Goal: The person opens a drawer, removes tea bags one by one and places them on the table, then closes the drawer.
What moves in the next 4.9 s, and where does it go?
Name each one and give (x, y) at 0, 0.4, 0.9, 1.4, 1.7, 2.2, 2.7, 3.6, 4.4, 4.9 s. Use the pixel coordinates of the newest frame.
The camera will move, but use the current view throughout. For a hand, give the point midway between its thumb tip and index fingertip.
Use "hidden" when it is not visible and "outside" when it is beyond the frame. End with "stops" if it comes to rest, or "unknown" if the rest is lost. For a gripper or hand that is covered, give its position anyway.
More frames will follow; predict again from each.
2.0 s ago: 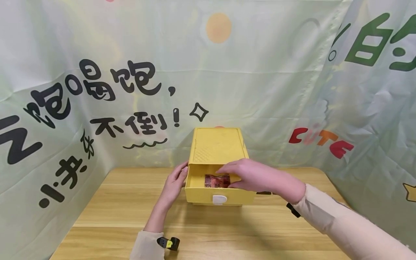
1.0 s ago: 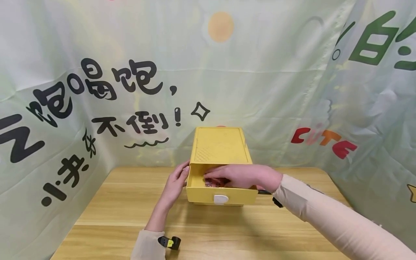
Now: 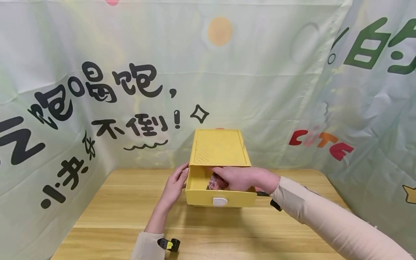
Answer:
black tea bag with pink label: (217, 183) (218, 183) (221, 180) (225, 176) (232, 172) (247, 165) (266, 163) (284, 177) (304, 179) (305, 188)
right hand: (213, 181) (221, 187) (222, 180) (230, 175) (236, 167) (252, 154) (273, 152) (292, 169) (314, 173) (310, 181)

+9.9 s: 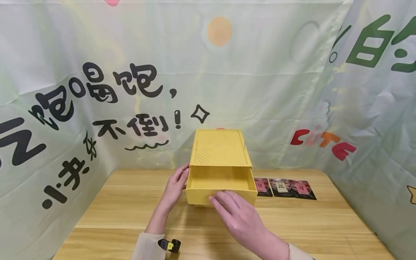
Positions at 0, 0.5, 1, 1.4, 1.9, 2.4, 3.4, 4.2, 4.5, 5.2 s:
yellow drawer with white handle: (221, 188) (221, 184) (221, 180) (220, 178) (220, 176) stops
right hand: (218, 201) (216, 196) (221, 186) (222, 183) (223, 179) (221, 177) (221, 193) (223, 194) (222, 195) (222, 204)

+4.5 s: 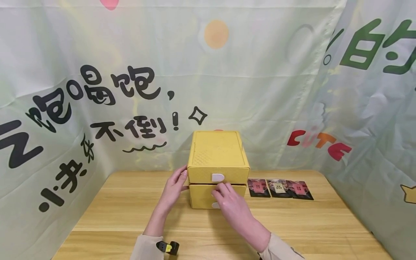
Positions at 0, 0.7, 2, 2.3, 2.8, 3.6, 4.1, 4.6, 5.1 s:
yellow drawer with white handle: (217, 192) (217, 198) (218, 212) stops
right hand: (220, 196) (220, 205) (212, 241) (211, 247) (227, 209) (226, 205) (227, 208) (225, 209) (224, 206)

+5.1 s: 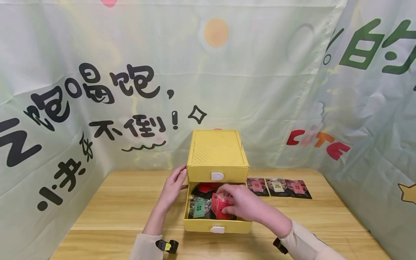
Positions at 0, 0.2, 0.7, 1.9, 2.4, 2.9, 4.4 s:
black tea bag with red label: (223, 207) (225, 207) (228, 200) (265, 189) (267, 198) (266, 205) (263, 208)
right hand: (223, 205) (225, 206) (231, 197) (273, 183) (272, 193) (270, 200) (268, 201)

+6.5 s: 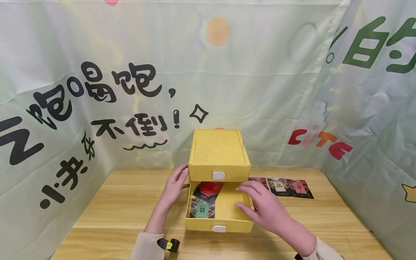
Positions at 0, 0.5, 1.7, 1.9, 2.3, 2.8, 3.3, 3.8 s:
right hand: (239, 198) (229, 204) (212, 202) (210, 200) (208, 199) (211, 199) (215, 196) (221, 194)

